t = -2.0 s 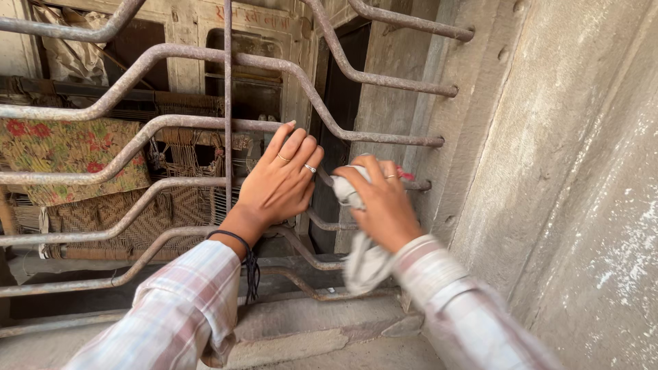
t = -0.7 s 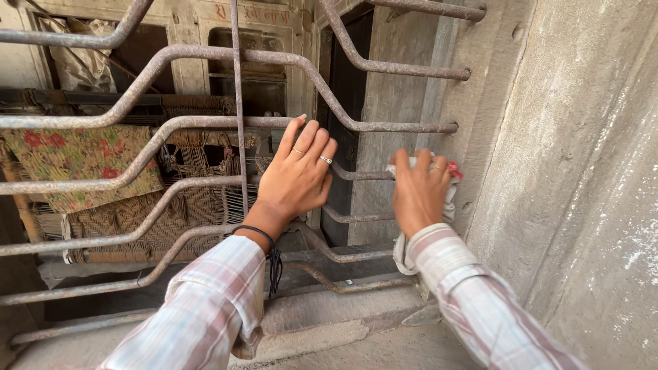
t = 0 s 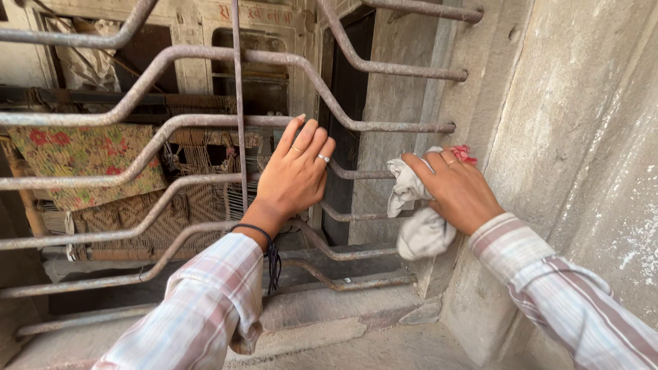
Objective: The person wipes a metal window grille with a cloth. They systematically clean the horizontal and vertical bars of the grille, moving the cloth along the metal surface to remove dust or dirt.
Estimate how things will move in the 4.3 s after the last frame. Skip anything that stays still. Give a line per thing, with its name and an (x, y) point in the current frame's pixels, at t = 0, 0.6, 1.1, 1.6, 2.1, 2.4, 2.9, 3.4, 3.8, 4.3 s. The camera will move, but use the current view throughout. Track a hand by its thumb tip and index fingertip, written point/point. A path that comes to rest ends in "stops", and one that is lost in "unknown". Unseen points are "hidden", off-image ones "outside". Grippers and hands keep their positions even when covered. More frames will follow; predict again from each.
light grey cloth rag: (419, 206) (350, 206) (423, 208) (336, 217) (418, 212) (365, 212) (426, 216) (356, 222) (406, 205) (420, 218)
right hand: (428, 205)/(406, 157) (363, 195)/(345, 156) (440, 182)/(421, 160) (338, 187)/(346, 148) (416, 198)/(418, 159) (354, 194)/(355, 156) (426, 193)/(417, 162) (364, 197)/(354, 161) (411, 192)/(411, 159) (411, 187)/(409, 172)

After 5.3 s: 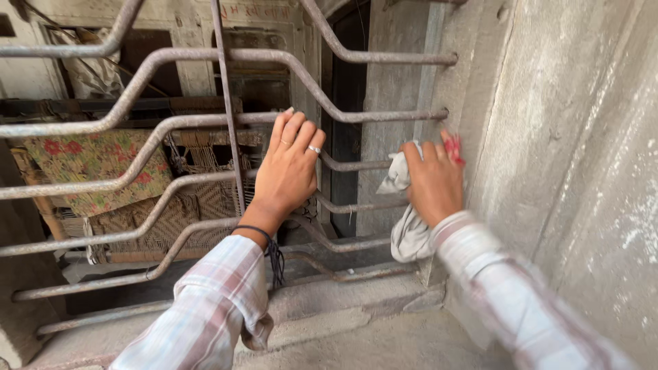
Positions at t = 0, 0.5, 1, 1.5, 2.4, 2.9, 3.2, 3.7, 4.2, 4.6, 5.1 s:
light grey cloth rag: (409, 201) (371, 216) (361, 206) (305, 130) (298, 167) (304, 138) (298, 152) (290, 144) (297, 143) (291, 125) (289, 148)
left hand: (310, 157)/(318, 132) (326, 181)/(335, 149) (365, 210)/(334, 171) (278, 152)/(290, 107) (315, 156)/(325, 135) (313, 131)/(298, 92) (304, 168)/(297, 105) (278, 139)/(268, 134) (290, 141)/(277, 132) (300, 129)/(306, 112) (289, 142)/(286, 139)
right hand: (421, 179)/(408, 156) (368, 194)/(363, 149) (361, 174)/(340, 170) (398, 188)/(390, 170) (395, 193)/(392, 176) (392, 187)/(389, 178) (391, 186)/(389, 179) (390, 191)/(387, 178) (390, 188)/(388, 177) stops

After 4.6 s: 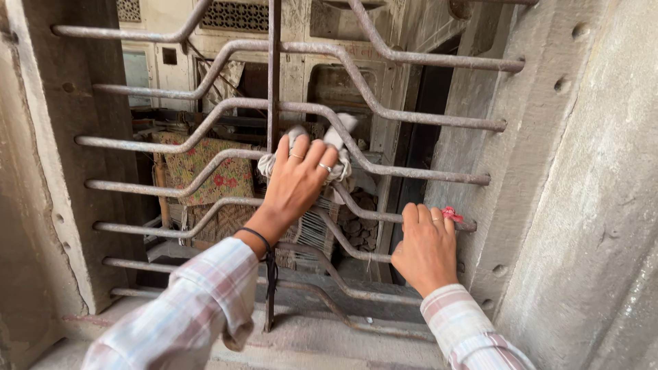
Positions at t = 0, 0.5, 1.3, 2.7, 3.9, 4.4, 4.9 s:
light grey cloth rag: (313, 159) (319, 179) (320, 171) (335, 187) (345, 196) (351, 211) (360, 220)
left hand: (321, 164)/(328, 150) (318, 174)/(317, 171) (337, 168)/(343, 155) (322, 194)/(352, 165) (338, 192)/(357, 184) (373, 222)/(387, 208) (361, 218)/(384, 209)

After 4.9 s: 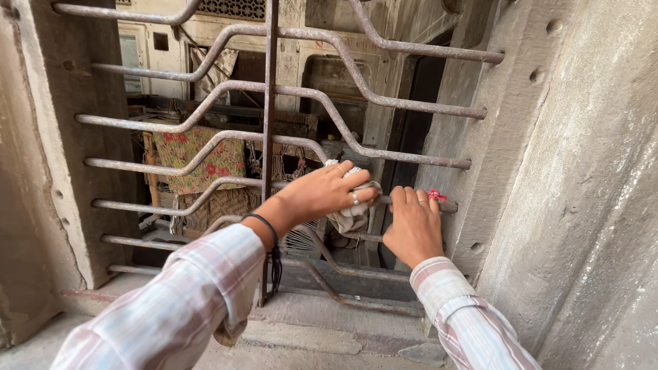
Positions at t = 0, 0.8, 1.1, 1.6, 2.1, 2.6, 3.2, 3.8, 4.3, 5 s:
light grey cloth rag: (350, 200) (343, 190) (340, 194) (343, 193) (342, 193) (341, 194) (342, 194) (341, 197) (340, 189) (345, 197)
left hand: (351, 199)/(373, 190) (343, 195)/(343, 182) (339, 191)/(339, 185) (353, 189)/(362, 174) (353, 200)/(346, 185) (351, 190)/(357, 177) (361, 194)/(359, 190) (364, 195)/(361, 192) (373, 199)/(381, 181) (363, 221)/(377, 198)

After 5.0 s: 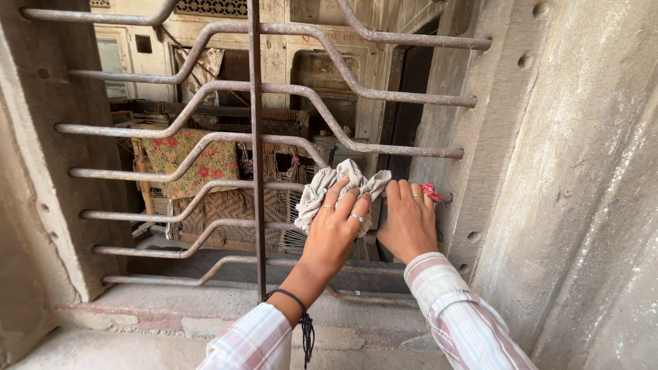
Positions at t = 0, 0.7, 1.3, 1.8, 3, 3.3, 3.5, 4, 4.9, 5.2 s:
light grey cloth rag: (335, 195) (321, 266) (324, 204) (339, 174) (285, 152) (301, 162) (327, 189) (274, 160) (277, 160) (284, 164)
left hand: (355, 219)/(367, 195) (321, 246)/(308, 235) (255, 215)/(255, 196) (206, 170)/(197, 129) (207, 163)/(210, 130) (206, 163)/(210, 130) (206, 163)/(208, 130) (211, 166)/(212, 131) stops
right hand: (389, 218)/(390, 199) (346, 244)/(343, 205) (324, 232)/(317, 177) (341, 201)/(336, 163) (283, 174)/(279, 128) (301, 185)/(307, 141) (334, 221)/(333, 184) (273, 177)/(275, 130) (263, 167)/(257, 125) (268, 162)/(267, 129)

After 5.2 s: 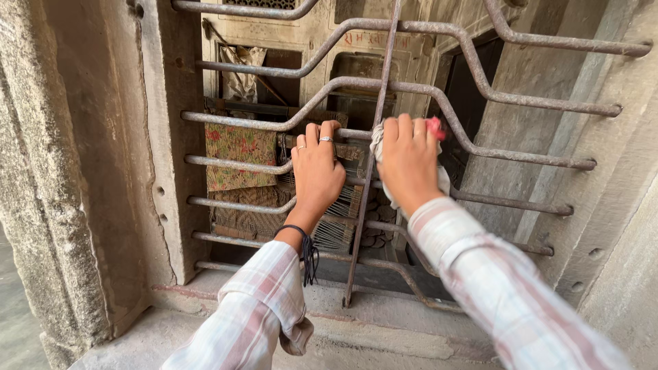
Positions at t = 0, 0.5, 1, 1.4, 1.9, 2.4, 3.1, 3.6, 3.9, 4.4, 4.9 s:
light grey cloth rag: (401, 164) (407, 171) (406, 170) (403, 165) (410, 166) (397, 173) (408, 164) (397, 168) (391, 172) (400, 167) (390, 173)
right hand: (381, 161)/(389, 128) (380, 156)/(387, 141) (378, 158)/(383, 151) (396, 147)/(392, 128) (382, 156)/(387, 150) (387, 147)/(388, 126) (383, 157)/(386, 157) (387, 150)/(388, 125) (384, 147)/(387, 121) (384, 155)/(398, 150) (381, 148)/(385, 136)

